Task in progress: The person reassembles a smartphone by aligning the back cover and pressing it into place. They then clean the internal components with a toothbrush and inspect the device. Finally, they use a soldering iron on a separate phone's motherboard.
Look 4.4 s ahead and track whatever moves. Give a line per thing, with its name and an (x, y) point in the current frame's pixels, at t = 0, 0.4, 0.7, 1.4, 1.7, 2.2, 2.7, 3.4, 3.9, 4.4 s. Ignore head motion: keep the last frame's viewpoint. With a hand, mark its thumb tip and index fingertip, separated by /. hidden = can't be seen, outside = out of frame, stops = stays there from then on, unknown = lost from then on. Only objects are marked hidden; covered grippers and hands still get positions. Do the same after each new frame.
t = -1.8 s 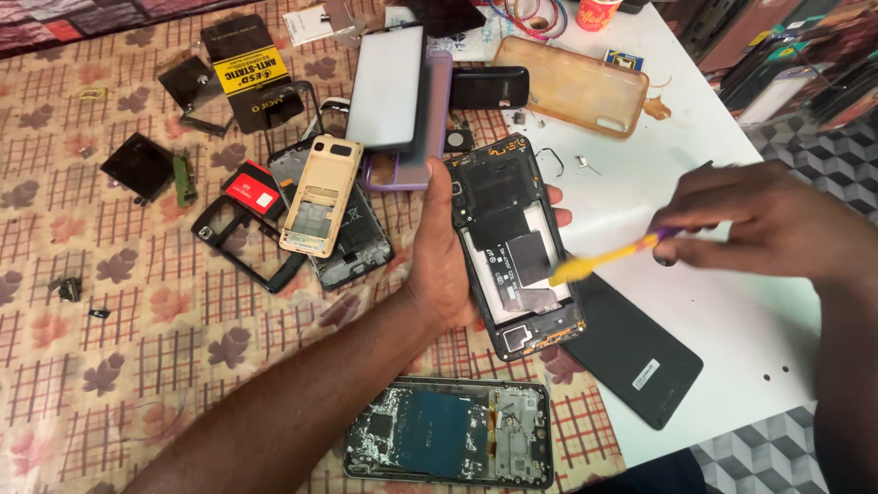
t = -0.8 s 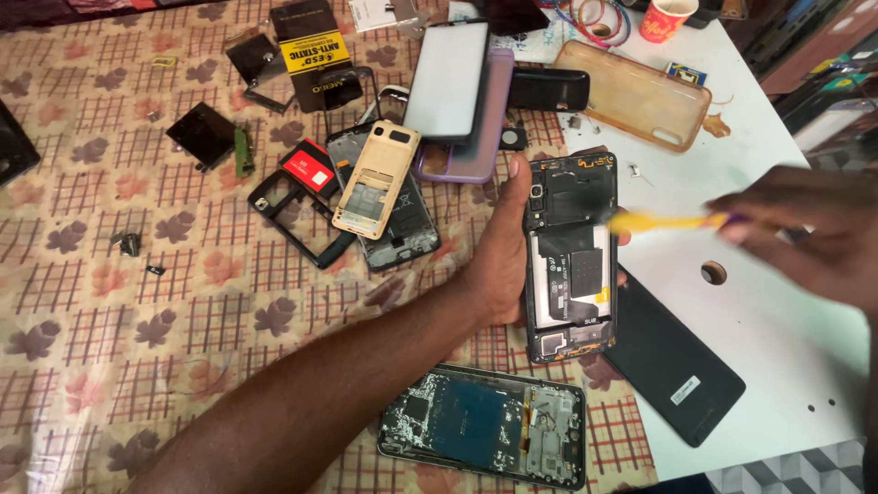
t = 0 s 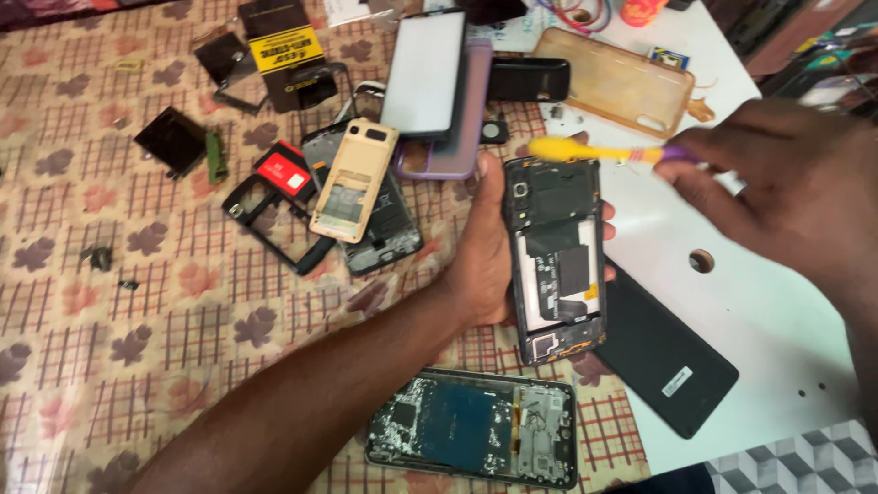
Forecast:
yellow and purple toothbrush: (658, 155) (662, 202) (657, 208) (662, 232) (658, 225) (645, 343) (706, 325) (664, 351) (683, 298) (703, 237)
left hand: (479, 154)/(589, 171) (481, 155)/(586, 140) (479, 155)/(580, 146) (489, 162)/(580, 146) (491, 162)/(581, 146) (492, 157)/(578, 143) (484, 155)/(590, 175) (475, 157)/(583, 175) (480, 162)/(585, 177) (489, 160)/(596, 189)
right hand: (653, 187)/(665, 163) (668, 212)/(683, 194) (658, 237)/(674, 213) (666, 236)/(693, 222) (653, 249)/(678, 234) (654, 362)/(670, 335) (721, 350)/(733, 311) (692, 372)/(693, 333) (695, 318)/(707, 284) (710, 251)/(717, 233)

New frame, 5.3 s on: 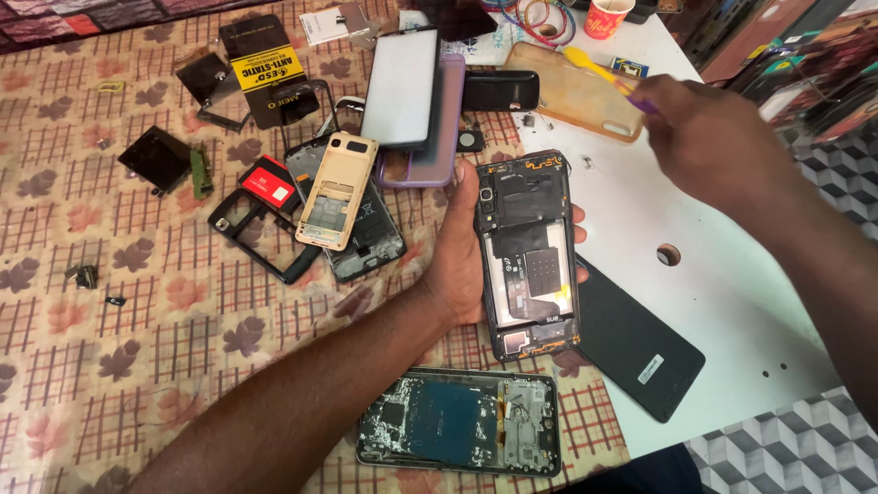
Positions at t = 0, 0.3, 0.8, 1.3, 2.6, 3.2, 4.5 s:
yellow and purple toothbrush: (634, 97) (598, 109) (603, 119) stops
iridescent phone back cover with black inner side: (631, 340) (631, 340) (631, 340) (658, 311) (529, 249) (518, 250) (516, 258)
left hand: (456, 165)/(554, 178) (448, 166)/(553, 171) (450, 166)/(552, 177) (453, 166)/(554, 178) (451, 179)/(512, 143) (440, 176)/(530, 185) (519, 212)/(520, 141)
right hand: (647, 121)/(645, 93) (629, 136)/(623, 115) (627, 403)/(642, 289) (665, 353)/(688, 258) (528, 326)/(536, 245) (518, 335)/(519, 264) (508, 386)/(509, 260)

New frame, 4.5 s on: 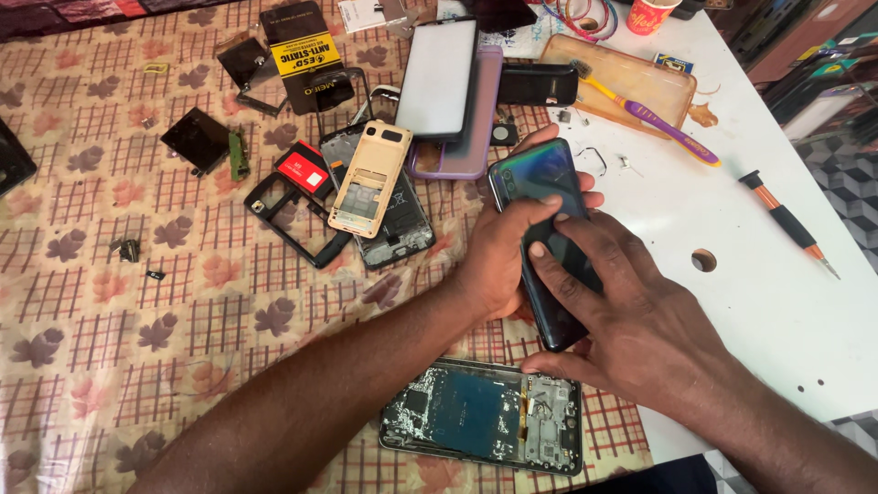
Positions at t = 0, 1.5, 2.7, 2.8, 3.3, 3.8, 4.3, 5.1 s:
black smartphone: (551, 244) (532, 233) (573, 249) (577, 249) (597, 252) (584, 234) (590, 162) (623, 148)
iridescent phone back cover with black inner side: (551, 244) (533, 233) (572, 249) (576, 249) (597, 252) (584, 234) (589, 162) (623, 149)
left hand: (552, 201)/(554, 131) (518, 182)/(520, 127) (565, 208)/(552, 171) (557, 195)/(562, 182) (583, 202)/(573, 210) (554, 172)/(561, 187) (565, 187)/(578, 160) (604, 224)/(603, 140)
right hand: (534, 375)/(539, 249) (564, 355)/(556, 278) (617, 189)/(602, 171) (628, 186)/(614, 168) (664, 174)/(648, 177) (645, 160)/(610, 181) (650, 152)/(600, 177) (683, 143)/(622, 150)

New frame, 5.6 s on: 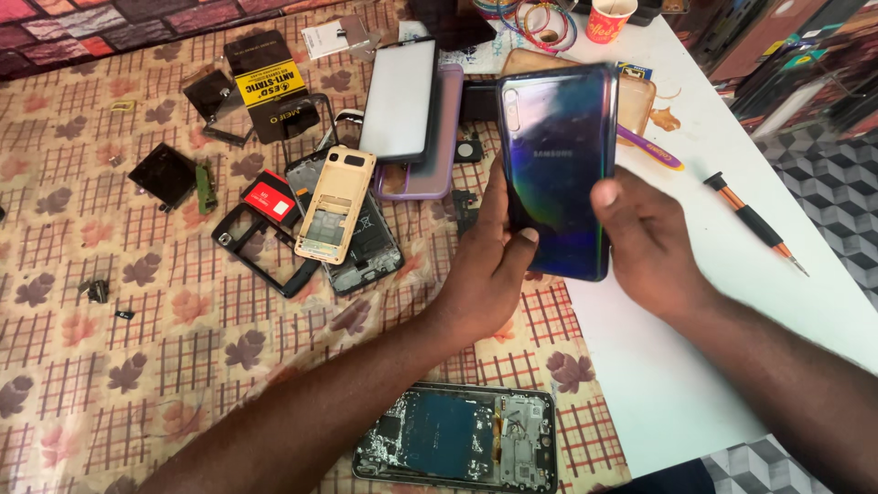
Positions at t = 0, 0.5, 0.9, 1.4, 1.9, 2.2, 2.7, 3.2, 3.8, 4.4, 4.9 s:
black smartphone: (557, 172) (566, 196) (586, 207) (603, 238) (606, 263) (613, 265) (609, 264) (628, 184) (643, 169) (645, 151) (521, 171)
iridescent phone back cover with black inner side: (557, 172) (562, 196) (582, 207) (600, 235) (603, 258) (611, 260) (607, 260) (629, 180) (644, 163) (646, 145) (523, 164)
left hand: (528, 239)/(497, 156) (611, 323)/(511, 154) (593, 311)/(522, 163) (580, 334)/(565, 183) (575, 344)/(586, 197) (571, 347)/(587, 200) (567, 346)/(594, 203) (550, 242)/(558, 200) (540, 222)/(530, 185) (491, 182)/(496, 148) (474, 190)/(397, 91)
right hand: (605, 188)/(564, 198) (568, 272)/(544, 210) (617, 252)/(613, 146) (653, 232)/(653, 179) (670, 243)/(668, 214) (691, 271)/(680, 237) (670, 265)/(669, 234) (720, 164)/(740, 129) (703, 170)/(742, 99) (700, 164)/(747, 124) (604, 205)/(612, 193)

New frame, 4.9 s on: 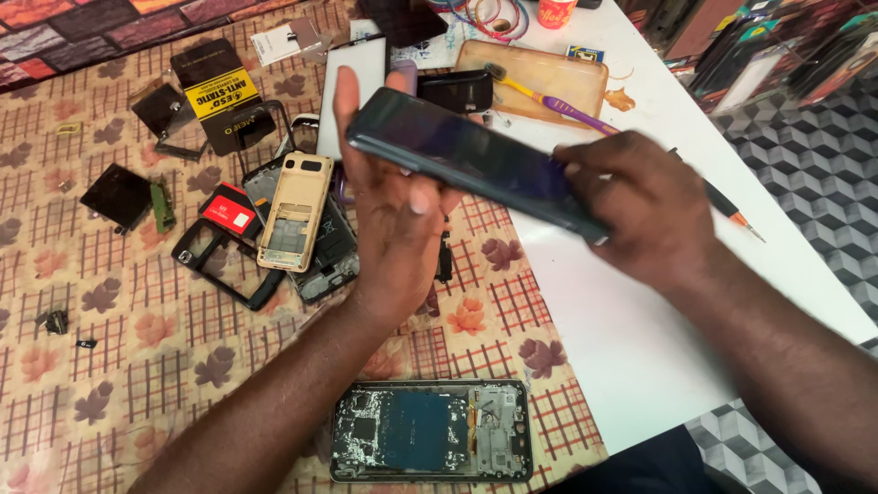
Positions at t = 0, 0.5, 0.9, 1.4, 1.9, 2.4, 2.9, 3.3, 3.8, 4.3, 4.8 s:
black smartphone: (476, 163) (453, 185) (420, 171) (508, 199) (542, 233) (530, 231) (522, 231) (518, 231) (544, 236) (549, 237) (644, 251)
iridescent phone back cover with black inner side: (477, 156) (457, 181) (422, 168) (509, 194) (543, 229) (533, 226) (526, 226) (522, 226) (545, 230) (551, 231) (645, 244)
left hand: (424, 187)/(343, 93) (449, 167)/(353, 89) (424, 137)/(309, 80) (484, 189)/(418, 138) (528, 224)/(470, 175) (514, 216)/(462, 181) (511, 217)/(460, 182) (511, 221)/(456, 174) (508, 229)/(475, 186) (507, 230)/(476, 186) (545, 281)/(557, 246)
right hand: (566, 190)/(570, 178) (533, 258)/(522, 212) (593, 186)/(596, 171) (578, 232)/(555, 193) (606, 318)/(561, 222) (611, 313)/(570, 227) (608, 302)/(566, 239) (594, 299)/(579, 244) (631, 288)/(633, 254) (627, 287)/(646, 255) (741, 252)/(749, 223)

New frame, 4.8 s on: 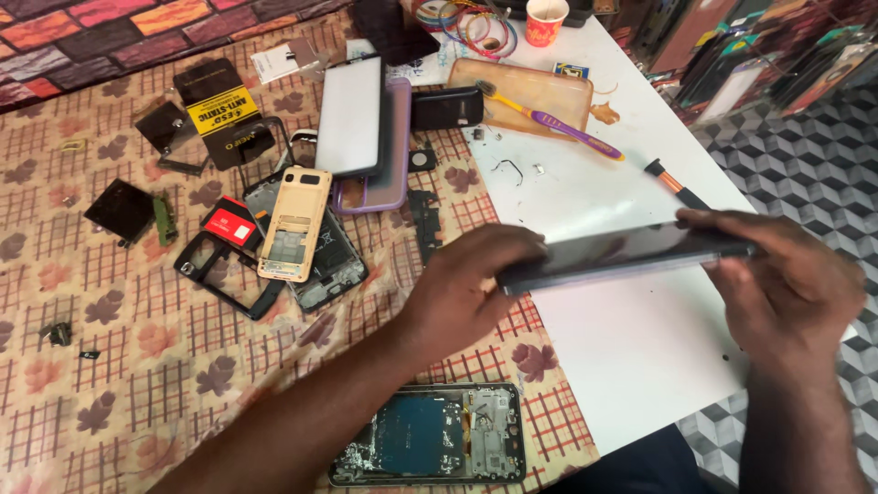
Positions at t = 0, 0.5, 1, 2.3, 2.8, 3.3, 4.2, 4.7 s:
black smartphone: (621, 257) (621, 312) (619, 327) (617, 320) (617, 293) (621, 305) (703, 275) (668, 229)
iridescent phone back cover with black inner side: (621, 250) (621, 307) (619, 320) (617, 314) (616, 287) (621, 299) hidden hidden
left hand: (528, 288)/(538, 254) (539, 356)/(587, 311) (556, 368)/(593, 323) (556, 374)/(602, 325) (534, 328)/(592, 305) (549, 364)/(586, 316) (543, 294)/(544, 227) (572, 389)/(553, 367)
right hand: (712, 256)/(719, 228) (687, 308)/(692, 281) (681, 330)/(687, 297) (683, 332)/(683, 296) (714, 314)/(734, 280) (693, 319)/(703, 295) (738, 307)/(719, 295) (724, 274)/(698, 269)

